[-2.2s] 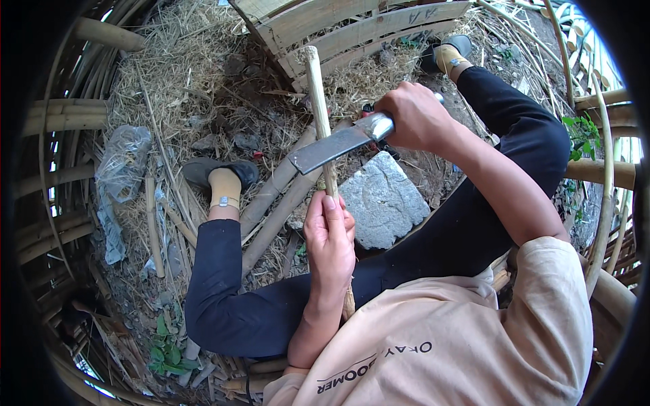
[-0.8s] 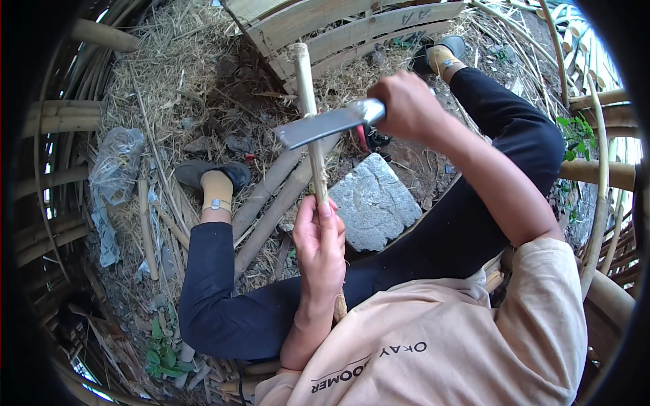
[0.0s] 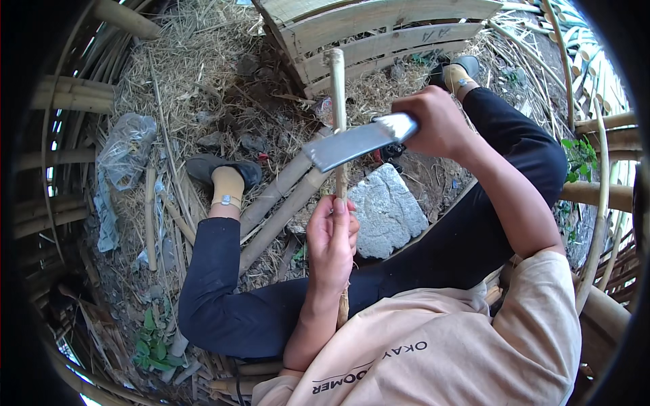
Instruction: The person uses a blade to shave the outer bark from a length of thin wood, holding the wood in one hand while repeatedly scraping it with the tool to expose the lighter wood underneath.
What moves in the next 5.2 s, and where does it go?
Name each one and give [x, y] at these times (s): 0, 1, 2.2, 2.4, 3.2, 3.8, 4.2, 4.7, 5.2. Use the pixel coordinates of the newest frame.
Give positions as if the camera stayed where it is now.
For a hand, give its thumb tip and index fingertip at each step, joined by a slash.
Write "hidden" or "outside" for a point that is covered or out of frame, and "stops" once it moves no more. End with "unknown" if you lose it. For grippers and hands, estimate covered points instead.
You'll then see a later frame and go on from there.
thin wooden stick: [341, 183] [336, 178] [348, 176] [354, 175] [363, 182] [345, 183] [357, 186] [339, 180] [347, 181]
large metal knife: [382, 133] [379, 132] [379, 143] [381, 145] [448, 42] [374, 152] [396, 80] [372, 136] [375, 100]
left hand: [342, 199]/[354, 211] [333, 196]/[350, 203] [353, 199]/[360, 202] [358, 201]/[365, 207] [370, 210]/[374, 215] [353, 200]/[357, 206] [360, 206]/[362, 211] [347, 198]/[351, 202] [359, 206]/[363, 212]
right hand: [406, 129]/[400, 120] [406, 128]/[402, 123] [411, 143]/[409, 135] [412, 147]/[411, 139] [443, 55]/[452, 60] [410, 150]/[408, 144] [421, 93]/[418, 85] [399, 134]/[395, 128] [405, 99]/[404, 90]

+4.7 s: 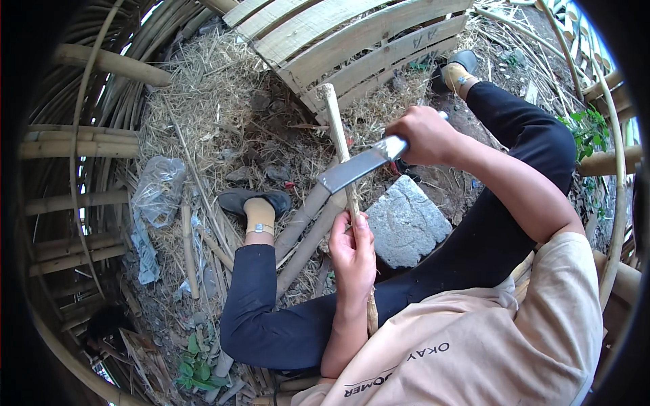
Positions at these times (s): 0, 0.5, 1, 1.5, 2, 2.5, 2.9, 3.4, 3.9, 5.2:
thin wooden stick: [352, 200] [359, 201] [340, 202] [367, 201] [354, 197] [336, 200] [341, 208] [342, 203] [350, 206] [352, 201]
large metal knife: [380, 153] [378, 118] [396, 121] [391, 93] [391, 115] [397, 109] [403, 118] [388, 115] [374, 174] [374, 166]
left hand: [361, 216]/[366, 219] [373, 221]/[378, 226] [350, 216]/[356, 220] [375, 219]/[380, 222] [366, 216]/[370, 219] [346, 221]/[354, 221] [349, 211]/[353, 211] [339, 211]/[353, 214] [343, 217]/[357, 226] [349, 218]/[365, 224]
right hand: [404, 147]/[399, 142] [405, 111]/[402, 103] [402, 112]/[396, 100] [413, 101]/[408, 95] [409, 106]/[408, 96] [416, 92]/[412, 88] [415, 88]/[412, 82] [410, 119]/[403, 109] [403, 162]/[402, 155] [401, 158]/[396, 149]

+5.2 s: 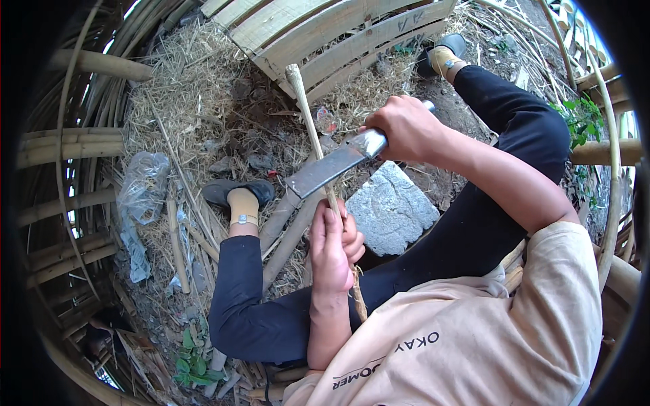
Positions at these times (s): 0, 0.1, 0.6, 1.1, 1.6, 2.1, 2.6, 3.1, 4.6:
thin wooden stick: [329, 191] [331, 193] [338, 188] [340, 186] [344, 186] [328, 193] [326, 192] [324, 189] hidden
large metal knife: [353, 152] [352, 151] [362, 75] [367, 92] [393, 43] [356, 153] [348, 146] [412, 62] [353, 163]
left hand: [326, 208]/[343, 214] [328, 210]/[346, 217] [339, 209]/[354, 217] [339, 206]/[355, 214] [344, 210]/[359, 219] [325, 207]/[341, 214] [330, 209]/[345, 217] [323, 210]/[339, 217] unknown
right hand: [382, 144]/[376, 134] [377, 141]/[372, 129] [393, 75]/[386, 66] [395, 95]/[389, 87] [416, 51]/[408, 40] [387, 143]/[377, 135] [376, 126]/[372, 120] [391, 74]/[396, 73] [381, 157]/[374, 150]

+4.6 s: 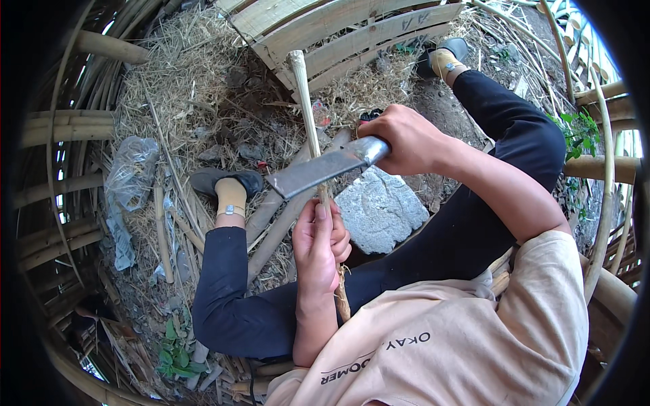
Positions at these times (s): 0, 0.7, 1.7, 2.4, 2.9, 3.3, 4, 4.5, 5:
thin wooden stick: hidden [331, 185] [345, 183] [334, 185] [337, 185] [318, 187] [336, 187] [341, 187] [324, 183]
large metal knife: [349, 158] [355, 112] [452, 31] [359, 144] [407, 31] [371, 115] [421, 43] [360, 129] [418, 51]
right hand: [378, 154]/[371, 147] [384, 115]/[382, 105] [427, 40]/[442, 53] [389, 142]/[390, 135] [417, 48]/[422, 49] [386, 118]/[379, 109] [425, 62]/[426, 61] [393, 134]/[391, 127] [424, 67]/[431, 68]

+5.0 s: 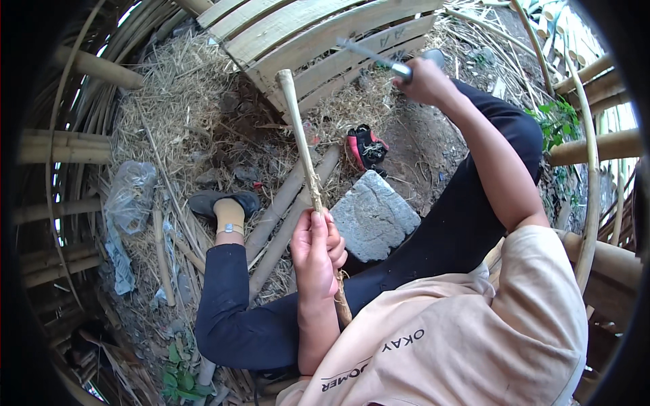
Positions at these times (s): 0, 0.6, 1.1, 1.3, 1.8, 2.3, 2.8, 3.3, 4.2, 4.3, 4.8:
thin wooden stick: [315, 193] [309, 195] [307, 196] [293, 200] [313, 194] [322, 191] [330, 191] [330, 193] [327, 194] [326, 193] [317, 196]
large metal knife: [391, 66] [364, 126] [361, 98] [341, 119] [342, 149] [353, 102] [361, 81] [352, 90] [352, 74] [356, 102] [368, 80]
left hand: [318, 212]/[331, 219] [310, 213]/[324, 217] [308, 211]/[322, 217] [293, 212]/[309, 230] [317, 216]/[331, 231] [331, 223]/[343, 240] [334, 218]/[344, 235] [333, 217]/[344, 234] [329, 220]/[341, 237] [328, 219]/[340, 235] [321, 217]/[333, 225]
right hand: [398, 80]/[405, 80] [384, 135]/[394, 124] [381, 111]/[390, 104] [366, 131]/[369, 119] [372, 145]/[370, 135] [382, 101]/[375, 93] [389, 76]/[379, 66] [382, 94]/[371, 85] [380, 86]/[376, 77] [384, 92]/[379, 84] [396, 90]/[391, 82]

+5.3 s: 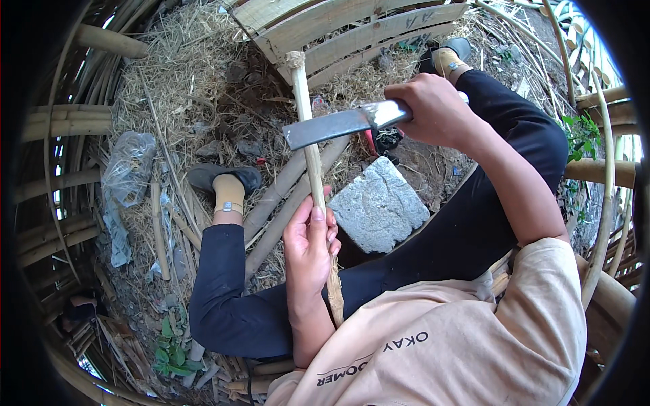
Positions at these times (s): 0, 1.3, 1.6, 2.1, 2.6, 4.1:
thin wooden stick: [316, 184] [321, 191] [323, 192] [329, 194] [330, 192] [335, 197]
large metal knife: [364, 118] [354, 139] [354, 140] [360, 141] [360, 137] [363, 122]
left hand: [321, 205]/[327, 188] [327, 200]/[336, 213] [329, 199]/[335, 212] [337, 199]/[337, 209] [333, 195]/[341, 206] [343, 204]/[343, 212]
right hand: [402, 116]/[395, 107] [377, 149]/[388, 138] [383, 145]/[386, 135] [392, 143]/[391, 138] [389, 137]/[388, 134] [394, 113]/[393, 107]

